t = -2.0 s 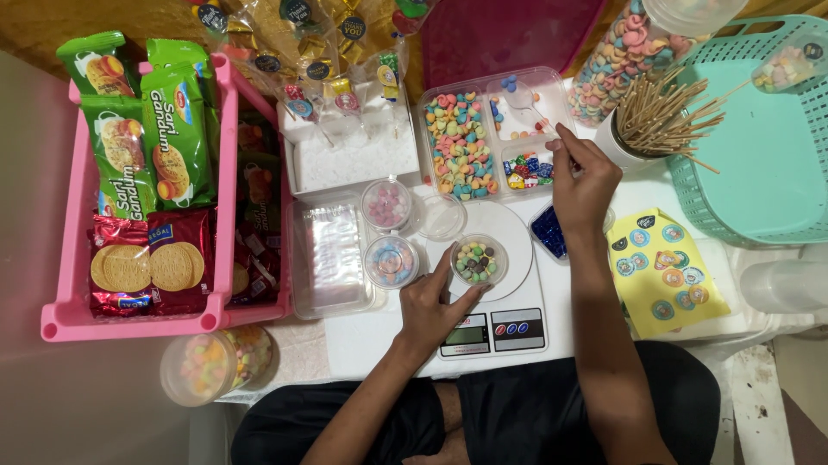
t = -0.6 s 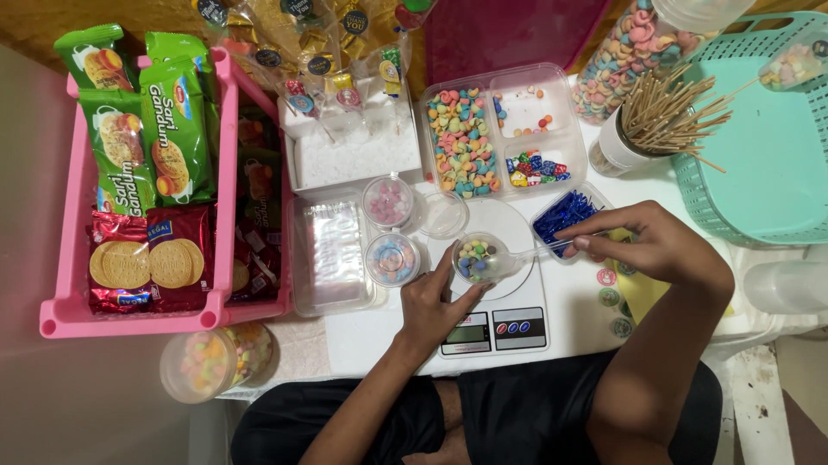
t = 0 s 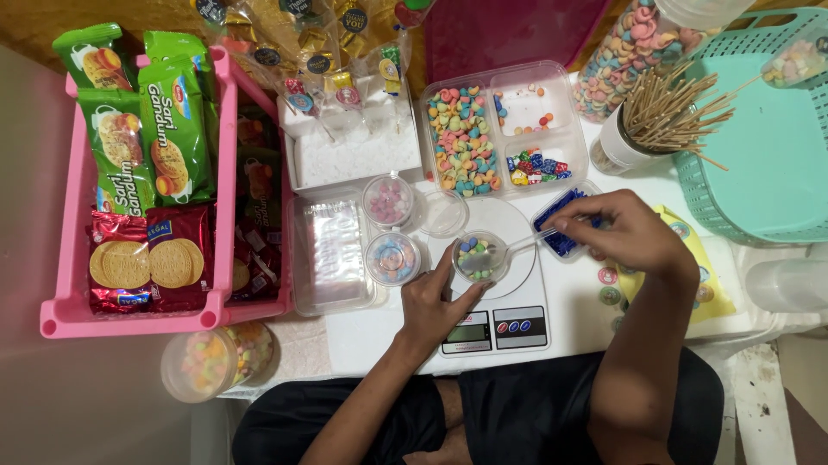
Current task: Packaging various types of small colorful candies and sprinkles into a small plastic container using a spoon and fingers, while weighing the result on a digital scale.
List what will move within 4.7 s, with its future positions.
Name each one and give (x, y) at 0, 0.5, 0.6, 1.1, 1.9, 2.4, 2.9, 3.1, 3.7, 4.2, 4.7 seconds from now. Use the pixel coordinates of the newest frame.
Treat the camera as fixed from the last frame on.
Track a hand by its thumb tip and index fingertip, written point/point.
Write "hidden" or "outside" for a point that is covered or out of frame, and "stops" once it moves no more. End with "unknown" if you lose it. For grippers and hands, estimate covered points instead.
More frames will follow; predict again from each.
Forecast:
clear plastic spoon: (520, 244) (548, 153) (552, 145) (525, 118) (524, 121) (532, 116) (535, 108) (538, 107) (533, 224) (522, 244) (509, 237)
right hand: (563, 228)/(551, 230) (598, 159)/(603, 150) (595, 148)/(599, 139) (543, 143)/(537, 129) (543, 139)/(536, 128) (565, 138)/(555, 125) (567, 139)/(560, 124) (575, 138)/(568, 123) (602, 220)/(584, 207) (578, 224)/(559, 222) (562, 205)/(552, 207)

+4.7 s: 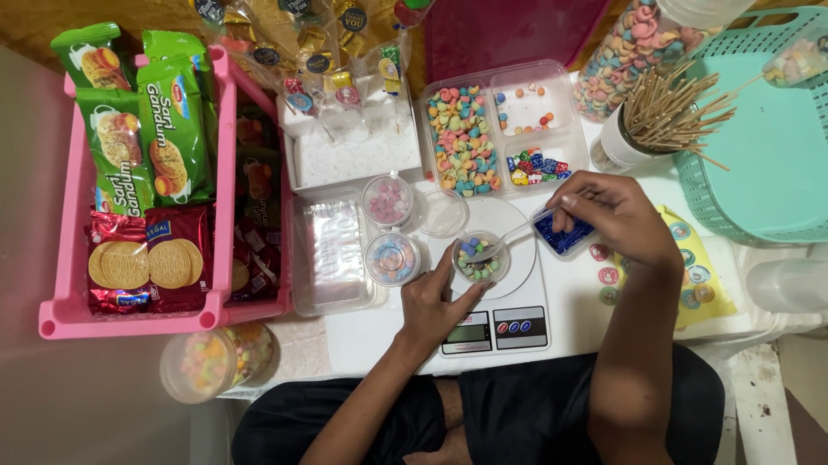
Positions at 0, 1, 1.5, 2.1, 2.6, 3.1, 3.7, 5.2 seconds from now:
clear plastic spoon: (510, 236) (558, 110) (533, 122) (527, 118) stops
small round clear lid: (444, 213) (444, 213) (444, 213) (452, 220) (458, 224) (482, 257) (475, 252) (482, 261)
left hand: (484, 281)/(454, 239) (486, 281)/(458, 238) (486, 281)/(458, 238) (489, 287)/(464, 245) (489, 288)/(465, 247) (481, 281)/(458, 243) (483, 288)/(453, 233) (464, 240)/(475, 271)
right hand: (563, 203)/(553, 206) (580, 142)/(579, 127) (539, 161)/(543, 139) (485, 206)/(481, 210) (485, 199)/(471, 201) (487, 256)/(499, 230) (477, 247)/(469, 244) (500, 226)/(479, 265)

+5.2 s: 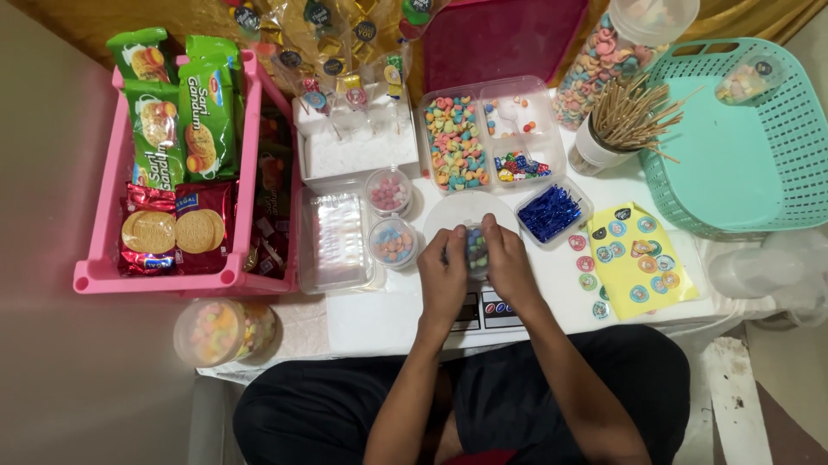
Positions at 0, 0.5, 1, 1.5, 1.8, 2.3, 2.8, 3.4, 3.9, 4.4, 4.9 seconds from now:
small clear cup of green and blue candies: (475, 253) (469, 250) (468, 243) (398, 174) (388, 180) stops
small round clear lid: (475, 247) (469, 244) (468, 238) (396, 169) (386, 175) stops
left hand: (460, 224)/(468, 255) (449, 220)/(458, 256) (432, 234)/(458, 261) (471, 275)/(469, 284) (473, 275)/(470, 285) (472, 276)/(470, 287) (470, 281)/(468, 284) (470, 280)/(468, 285) (470, 282)/(470, 285) (472, 282)/(470, 287) (487, 285)/(476, 268)
right hand: (491, 216)/(473, 253) (474, 230)/(467, 251) (464, 272)/(469, 225) (393, 203)/(402, 154) (392, 204)/(402, 169) (504, 189)/(498, 173) (669, 190)/(663, 193) (747, 246)/(795, 247) (760, 247)/(810, 240) (827, 230)/outside (526, 240)/(569, 219)

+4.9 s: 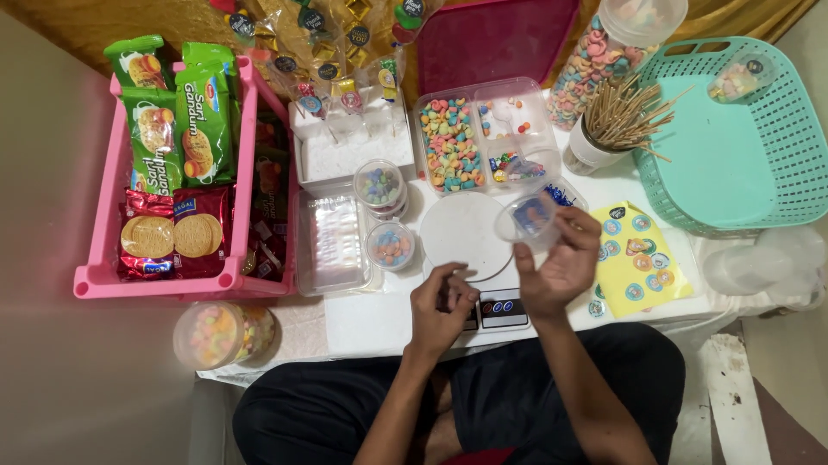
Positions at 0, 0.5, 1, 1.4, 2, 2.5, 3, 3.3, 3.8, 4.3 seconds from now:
clear plastic spoon: (510, 125) (510, 125) (510, 125) (506, 125) (502, 123) (513, 116) (525, 154) (519, 221) (515, 230) (533, 123)
small clear plastic cup: (534, 221) (477, 231) (488, 241) (483, 240) stops
small round clear lid: (517, 218) (464, 205) (448, 202) stops
left hand: (480, 287)/(469, 270) (486, 252)/(462, 213) (496, 262)/(472, 222) (492, 260)/(467, 224) stops
right hand: (516, 241)/(558, 220) (513, 241)/(502, 215) (529, 162)/(505, 134) (515, 139)/(510, 135) (513, 139)/(511, 131) (533, 135)/(527, 122) (548, 166)/(539, 155) (556, 226)/(542, 217) (548, 233)/(540, 227) (560, 113)/(552, 111)

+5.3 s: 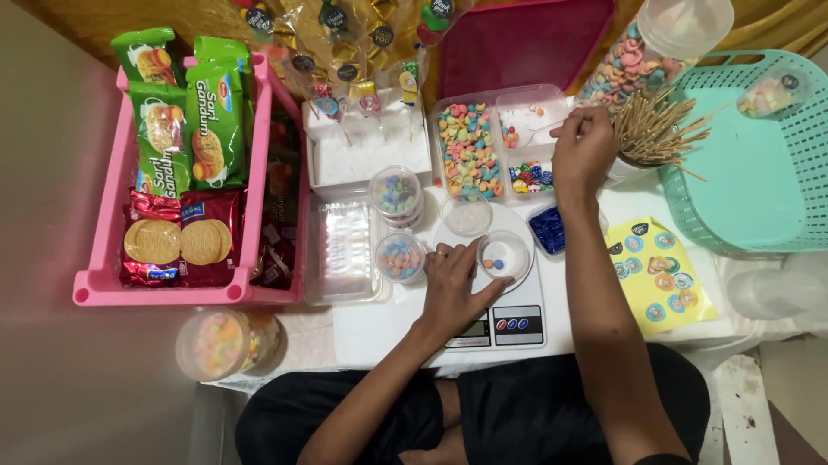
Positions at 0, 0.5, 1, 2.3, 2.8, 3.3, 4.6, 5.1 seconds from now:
clear plastic spoon: (540, 129) (543, 139) (546, 138) (535, 265) (566, 191) (531, 136) (524, 153) (535, 131)
right hand: (578, 114)/(569, 119) (572, 146)/(567, 144) (580, 151)/(576, 147) (587, 261)/(576, 261) (609, 204)/(594, 196) (543, 153)/(541, 146) (542, 158)/(533, 143) (556, 158)/(544, 139)

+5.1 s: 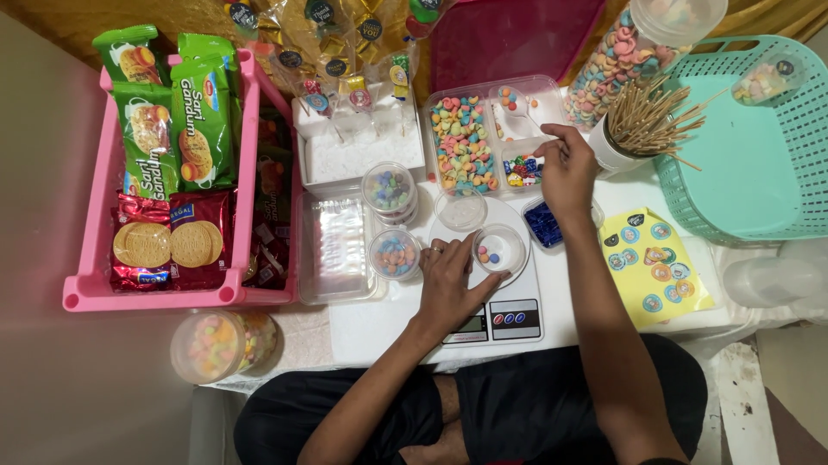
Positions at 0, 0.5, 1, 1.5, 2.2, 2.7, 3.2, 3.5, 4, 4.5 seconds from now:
clear plastic spoon: (530, 121) (538, 215) (528, 255) (539, 250) (563, 213) (548, 118) (544, 123) (533, 124) (520, 125) (527, 133)
right hand: (552, 149)/(540, 129) (574, 238)/(554, 217) (574, 267)/(552, 250) (572, 262)/(559, 245) (604, 208)/(584, 207) (562, 133)/(562, 127) (550, 134)/(550, 128) (545, 141)/(543, 131) (539, 143)/(533, 134) (550, 143)/(539, 138)

